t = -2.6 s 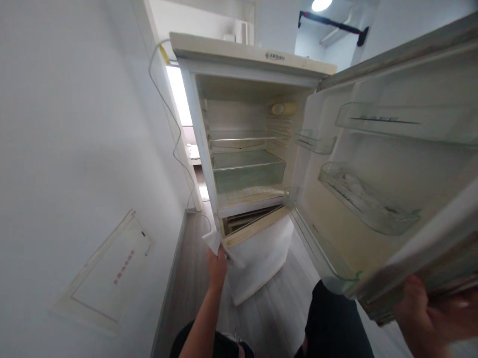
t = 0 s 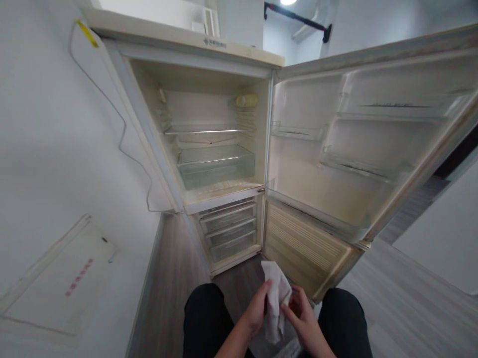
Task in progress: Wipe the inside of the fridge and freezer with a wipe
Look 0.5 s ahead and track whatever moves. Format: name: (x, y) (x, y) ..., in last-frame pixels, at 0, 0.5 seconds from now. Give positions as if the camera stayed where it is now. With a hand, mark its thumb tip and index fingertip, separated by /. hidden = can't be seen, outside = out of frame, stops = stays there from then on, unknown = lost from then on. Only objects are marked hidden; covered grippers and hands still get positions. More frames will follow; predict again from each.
left hand: (272, 281)/(282, 286) (256, 287)/(258, 275)
right hand: (282, 305)/(284, 293) (290, 282)/(290, 291)

